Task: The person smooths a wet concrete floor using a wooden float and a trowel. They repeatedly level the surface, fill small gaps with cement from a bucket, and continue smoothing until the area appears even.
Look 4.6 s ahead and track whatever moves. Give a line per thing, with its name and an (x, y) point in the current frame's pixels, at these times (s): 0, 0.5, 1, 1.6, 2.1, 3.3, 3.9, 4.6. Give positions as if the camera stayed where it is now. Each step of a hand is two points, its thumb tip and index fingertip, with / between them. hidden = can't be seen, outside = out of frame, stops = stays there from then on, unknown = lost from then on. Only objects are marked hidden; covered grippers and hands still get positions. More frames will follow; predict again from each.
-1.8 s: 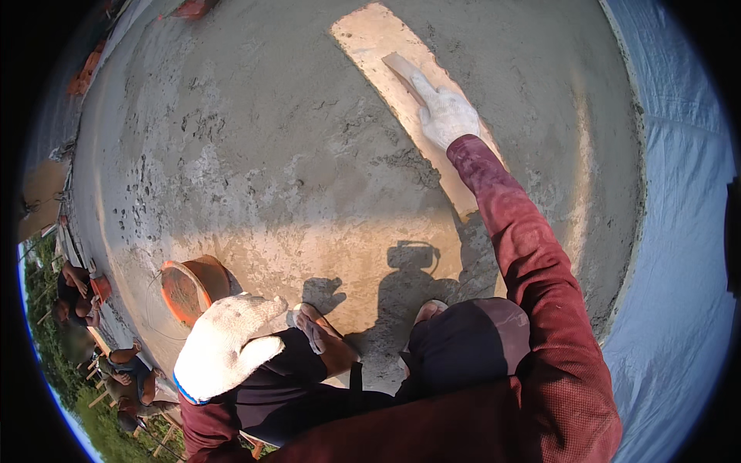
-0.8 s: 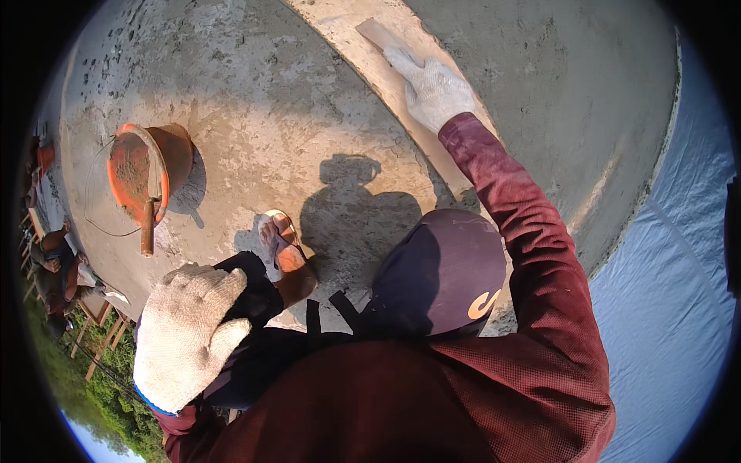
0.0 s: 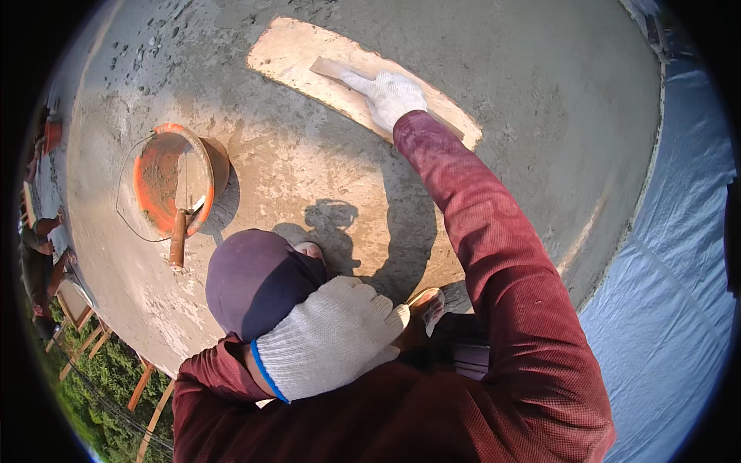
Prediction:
long wooden float: (361, 83) (365, 73) (505, 110) (528, 182) (575, 272) (471, 387) (485, 358) (539, 295)
left hand: (388, 357)/(390, 318) (366, 345)/(364, 316) (345, 331)/(356, 297) (322, 240)/(325, 214) (320, 106)/(315, 101) outside outside (406, 16)/outside
right hand: (383, 103)/(350, 85) (376, 94)/(347, 67) (492, 130)/(503, 98) (503, 185)/(508, 151) (547, 260)/(568, 252) (462, 376)/(471, 386) (463, 349)/(480, 353) (508, 294)/(527, 281)

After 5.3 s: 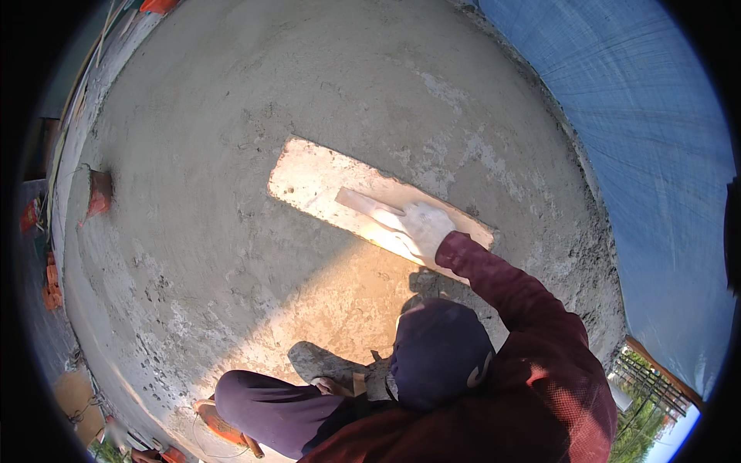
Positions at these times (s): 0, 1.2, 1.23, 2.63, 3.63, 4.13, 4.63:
long wooden float: (380, 210) (306, 266) (329, 270) (434, 237) stops
pointed steel trowel with wooden handle: (241, 434) (241, 434) (241, 434) (223, 385) (229, 313) (255, 361) (254, 182)
orange cement bucket: (223, 421) (218, 420) (219, 420) (202, 403) (222, 349) (218, 370) (204, 366)
left hand: (214, 447)/(225, 454) (222, 447)/(233, 433) (220, 447)/(233, 434) (175, 383)/(190, 392) (182, 346)/(193, 347) (191, 364)/(193, 359) (168, 365)/(168, 353)
right hand: (406, 222)/(382, 199) (333, 253)/(302, 257) (364, 260)/(337, 263) (232, 379)/(243, 379) (258, 306)/(253, 300) (289, 360)/(273, 351) (306, 208)/(296, 193)

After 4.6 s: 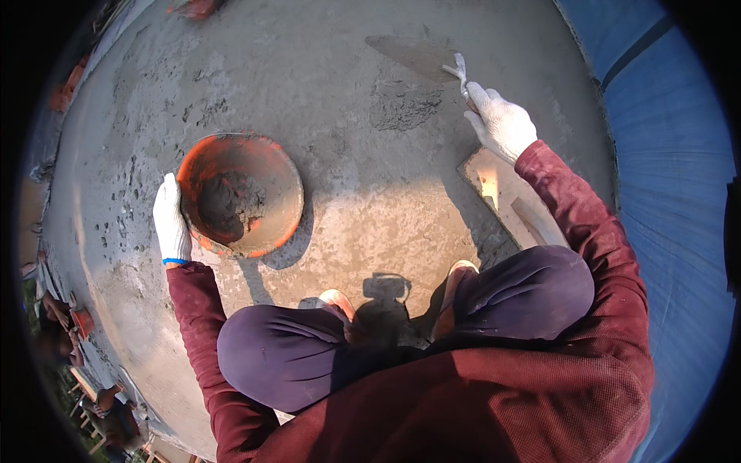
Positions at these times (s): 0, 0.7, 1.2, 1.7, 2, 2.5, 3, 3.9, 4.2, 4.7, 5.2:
pointed steel trowel with wooden handle: (449, 67) (407, 103) (513, 90) (375, 134) (475, 94) (359, 175) (216, 194) (225, 171) (334, 147) (418, 161) (544, 176)
orange cement bucket: (240, 194) (242, 187) (235, 191) (230, 204) (223, 249) (210, 264) (216, 253) (225, 213) (346, 158) (408, 128) (383, 142)
left hand: (169, 184)/(175, 175) (183, 150)/(191, 152) (177, 154)/(185, 156) (157, 200)/(167, 196) (153, 266)/(152, 256) (152, 269)/(165, 270) (158, 232)/(170, 226) (179, 171)/(191, 166) (333, 91)/(333, 84) (376, 51)/(367, 55) (364, 63)/(359, 73)
right hand: (470, 116)/(469, 100) (429, 95)/(429, 107) (516, 98)/(516, 102) (396, 137)/(401, 135) (473, 101)/(473, 113) (372, 186)/(384, 176) (238, 213)/(221, 204) (264, 203)/(263, 192) (385, 187)/(378, 179) (492, 222)/(477, 196) (557, 209)/(561, 203)

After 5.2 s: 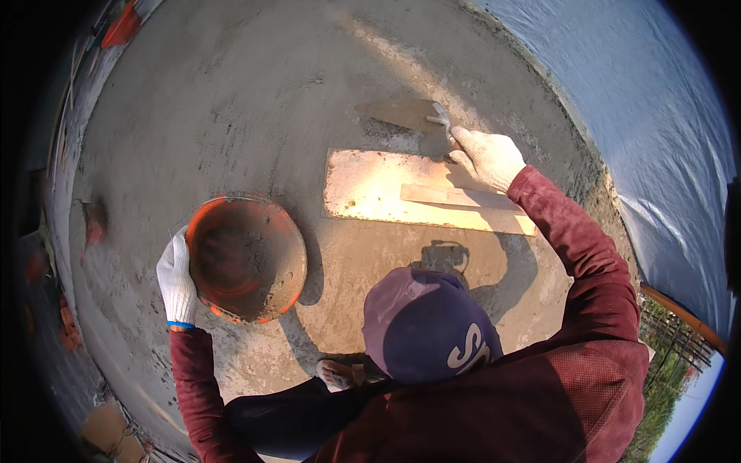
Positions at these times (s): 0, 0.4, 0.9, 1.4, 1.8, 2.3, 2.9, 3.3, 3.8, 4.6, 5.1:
pointed steel trowel with wooden handle: (431, 117) (472, 102) (388, 104) (424, 48) (383, 132) (420, 121) (251, 172) (293, 228) (311, 258) (141, 330) (232, 395)
orange cement bucket: (245, 258) (242, 258) (244, 257) (240, 258) (234, 248) (249, 242) (246, 238) (264, 232) (272, 241) (204, 387) (220, 371)
left hand: (177, 237)/(189, 231) (174, 228)/(184, 225) (175, 231)/(187, 226) (168, 235)/(181, 230) (164, 217)/(178, 213) (188, 202)/(203, 204) (168, 234)/(189, 241) (192, 218)/(207, 218) (242, 247)/(252, 229) (188, 417)/(182, 410) (196, 410)/(192, 401)
right hand: (455, 154)/(458, 142) (488, 115)/(496, 121) (409, 115)/(412, 129) (438, 53)/(446, 61) (406, 135)/(414, 138) (432, 130)/(430, 142) (313, 187)/(272, 187) (341, 221)/(308, 213) (348, 263)/(330, 252) (167, 315)/(154, 323) (244, 392)/(246, 385)

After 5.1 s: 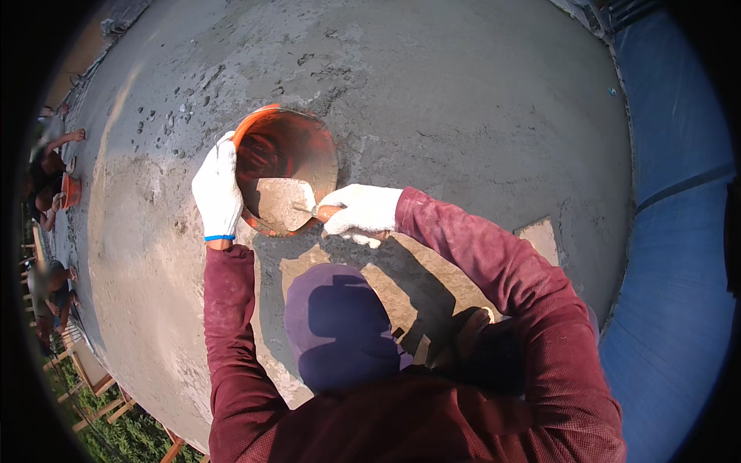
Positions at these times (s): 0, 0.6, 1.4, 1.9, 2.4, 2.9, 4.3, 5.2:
long wooden float: (541, 249) (541, 249) (532, 335) (581, 235) (563, 210) (544, 182) (581, 288) (552, 206)
pointed steel trowel with wooden handle: (301, 206) (460, 123) (465, 118) (493, 99) (448, 90) (404, 112) (403, 128) (394, 126)
orange cement bucket: (284, 170) (224, 203) stops
left hand: (220, 150)/(224, 140) (259, 144)/(281, 154) (456, 128)/(451, 138) (481, 120)/(477, 133) (433, 119)/(431, 128) (396, 161)/(394, 158) (394, 165)/(389, 170) (382, 180)/(375, 170)
right hand: (331, 226)/(329, 222) (461, 169)/(461, 151) (525, 354)/(543, 347) (588, 237)/(600, 233) (572, 215)/(583, 205) (552, 187)/(561, 170) (577, 298)/(593, 289) (565, 222)/(579, 196)

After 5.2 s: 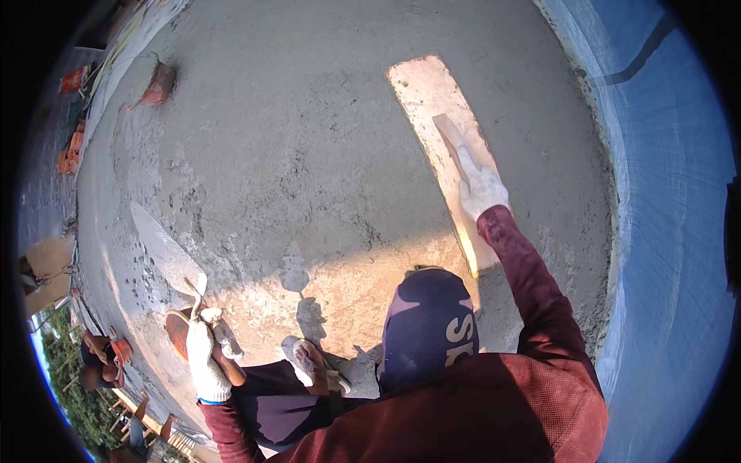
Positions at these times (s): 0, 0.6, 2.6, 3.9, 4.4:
long wooden float: (452, 156) (366, 173) (277, 256) (531, 377) (531, 389)
pointed steel trowel with wooden handle: (189, 280) (168, 339) (183, 274) (299, 171) (346, 184)
left hand: (195, 330)/(200, 313) (168, 370)/(175, 351) (175, 293)/(194, 280) (284, 205)/(306, 186) (355, 193)/(353, 175)
right hand: (473, 168)/(470, 127) (395, 181)/(367, 157) (275, 263)/(253, 245) (520, 388)/(540, 384) (522, 398)/(538, 396)

